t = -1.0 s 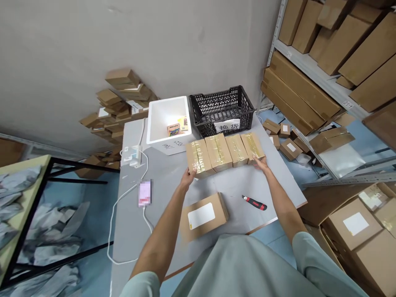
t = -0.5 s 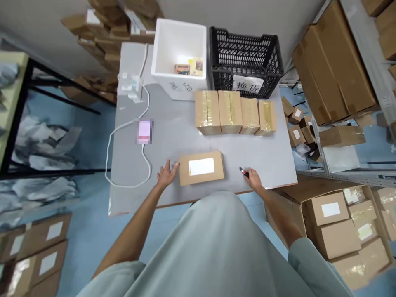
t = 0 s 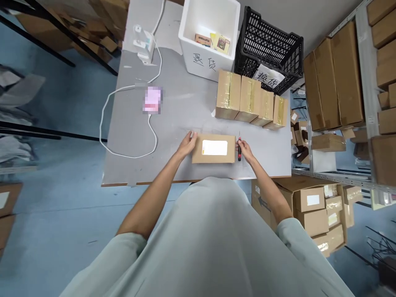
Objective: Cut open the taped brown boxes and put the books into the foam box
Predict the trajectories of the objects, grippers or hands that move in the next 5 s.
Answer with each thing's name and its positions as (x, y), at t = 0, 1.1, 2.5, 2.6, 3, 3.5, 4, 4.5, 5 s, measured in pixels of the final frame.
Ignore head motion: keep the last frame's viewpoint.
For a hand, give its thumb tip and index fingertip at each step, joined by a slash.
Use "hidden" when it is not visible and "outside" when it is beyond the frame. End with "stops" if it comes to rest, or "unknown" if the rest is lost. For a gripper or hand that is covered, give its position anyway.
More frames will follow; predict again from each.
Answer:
taped brown cardboard box with white label: (213, 148) (211, 155) (210, 153) (210, 153) (211, 153) (204, 153) (225, 148) stops
red and black utility knife: (239, 151) (207, 156) (208, 154) (217, 153) (257, 151) (237, 159) (248, 153) (239, 155) (216, 153)
left hand: (195, 132)/(192, 130) (194, 161)/(197, 148) (197, 161)/(197, 146) (197, 161)/(196, 146) (197, 160)/(192, 147) (181, 158)/(176, 149) (209, 150)/(208, 142) (208, 141)/(208, 135) (208, 141)/(208, 137)
right hand: (237, 139)/(237, 143) (200, 156)/(205, 160) (202, 158)/(215, 156) (213, 155)/(223, 153) (252, 153)/(258, 155) (228, 155)/(230, 157) (242, 152)/(242, 150) (232, 153)/(233, 150) (212, 154)/(211, 144)

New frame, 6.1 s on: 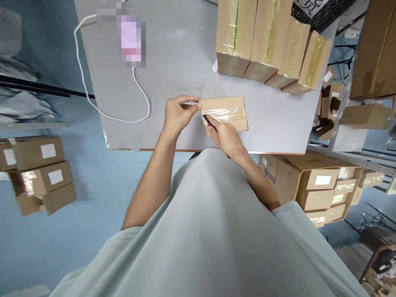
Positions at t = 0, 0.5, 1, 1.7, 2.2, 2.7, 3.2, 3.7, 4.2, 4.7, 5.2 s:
red and black utility knife: (210, 124) (215, 126) (213, 128) (210, 142) (204, 129) (227, 125) (248, 122) (248, 123) (248, 124) (248, 129) (247, 124)
left hand: (200, 106)/(201, 100) (200, 105)/(200, 100) (204, 107)/(201, 103) (202, 107)/(201, 104) (203, 108)/(201, 104) (205, 114)/(203, 103) (204, 128)/(207, 116) (204, 117)/(206, 102) (205, 116)/(205, 97) (238, 130)/(245, 122) (240, 132)/(246, 123)
right hand: (209, 125)/(202, 116) (209, 121)/(201, 114) (211, 128)/(204, 120) (205, 133)/(201, 129) (210, 143)/(205, 130) (225, 140)/(217, 122) (242, 131)/(239, 117) (242, 131)/(239, 117) (245, 133)/(244, 115) (247, 132)/(248, 118) (244, 131)/(248, 121)

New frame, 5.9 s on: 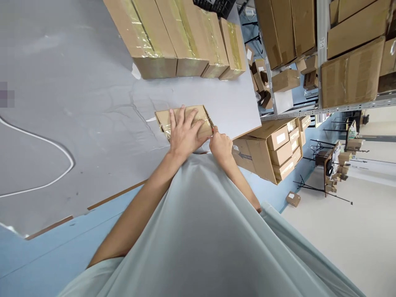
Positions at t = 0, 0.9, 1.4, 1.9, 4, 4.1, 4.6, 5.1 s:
taped brown cardboard box with white label: (184, 125) (156, 132) (167, 131) (165, 130) (161, 135) (174, 130) (184, 121) (174, 125)
red and black utility knife: (212, 126) (201, 133) (207, 130) (153, 140) (205, 130) (215, 126) (217, 121) (204, 125)
left hand: (211, 135)/(208, 122) (155, 150)/(142, 133) (142, 148)/(138, 143) (142, 147)/(142, 149) (131, 149)/(131, 156) (144, 143)/(143, 149) (173, 133)/(161, 106) (151, 138)/(146, 112)
right hand: (213, 137)/(213, 128) (188, 127)/(194, 129) (198, 126)/(200, 127) (153, 144)/(159, 140) (193, 125)/(199, 129) (201, 122)/(210, 125) (208, 116)/(208, 113) (191, 127)/(193, 123)

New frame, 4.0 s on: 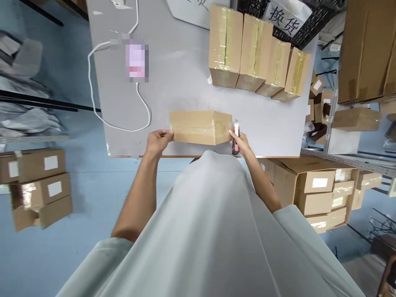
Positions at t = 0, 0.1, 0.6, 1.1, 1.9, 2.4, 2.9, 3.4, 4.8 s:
taped brown cardboard box with white label: (201, 128) (211, 128) (220, 123) (211, 124) (196, 126) (195, 125) (197, 128) (197, 127) (192, 125)
red and black utility knife: (236, 138) (245, 137) (249, 134) (234, 133) (188, 138) (179, 133) (173, 134) (175, 143) (222, 130)
left hand: (178, 130)/(176, 135) (188, 130)/(185, 134) (207, 129)/(208, 106) (191, 127)/(198, 107) (172, 115)/(176, 106) (175, 114)/(178, 111) (176, 114)/(180, 113) (176, 113)/(179, 112) (214, 128)/(217, 127)
right hand: (228, 130)/(231, 135) (234, 129)/(241, 135) (242, 126)/(245, 124) (222, 130)/(227, 127) (183, 140)/(187, 134) (175, 136)/(177, 135) (173, 140)/(175, 139) (175, 157)/(177, 154) (220, 134)/(222, 124)

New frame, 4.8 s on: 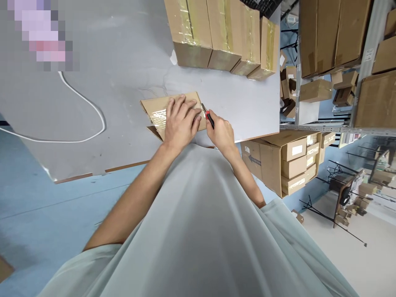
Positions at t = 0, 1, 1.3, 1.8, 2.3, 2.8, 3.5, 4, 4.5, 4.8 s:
taped brown cardboard box with white label: (174, 116) (173, 117) (173, 117) (176, 117) (180, 123) (182, 120) stops
red and black utility knife: (209, 117) (206, 120) (206, 119) (206, 115) (209, 121) (227, 102) (209, 102) (223, 101) (213, 100) (213, 103)
right hand: (209, 121)/(207, 111) (207, 128)/(209, 116) (207, 124)/(207, 114) (209, 126)/(208, 116) (212, 130)/(210, 121) (222, 112)/(214, 102) (204, 111)/(199, 113) (212, 106)/(209, 104) (208, 108)/(203, 108) (204, 109)/(201, 109)

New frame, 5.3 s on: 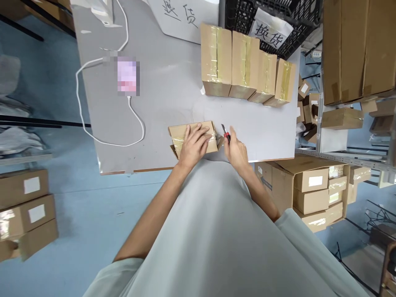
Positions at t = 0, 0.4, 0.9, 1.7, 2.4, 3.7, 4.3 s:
taped brown cardboard box with white label: (193, 139) (192, 140) (192, 141) (191, 138) (174, 140) (199, 132) (201, 130)
red and black utility knife: (227, 135) (218, 139) (217, 138) (242, 135) (243, 145) (243, 145) hidden
left hand: (208, 140)/(212, 139) (208, 141)/(212, 139) (208, 145)/(212, 143) (181, 142)/(166, 130) (155, 141)/(146, 129) (185, 146)/(184, 147) (189, 151)/(183, 140)
right hand: (226, 140)/(226, 128) (218, 146)/(218, 139) (215, 149)/(213, 146) (241, 139)/(245, 133) (205, 140)/(207, 134) (223, 115)/(223, 122) (221, 109)/(222, 117)

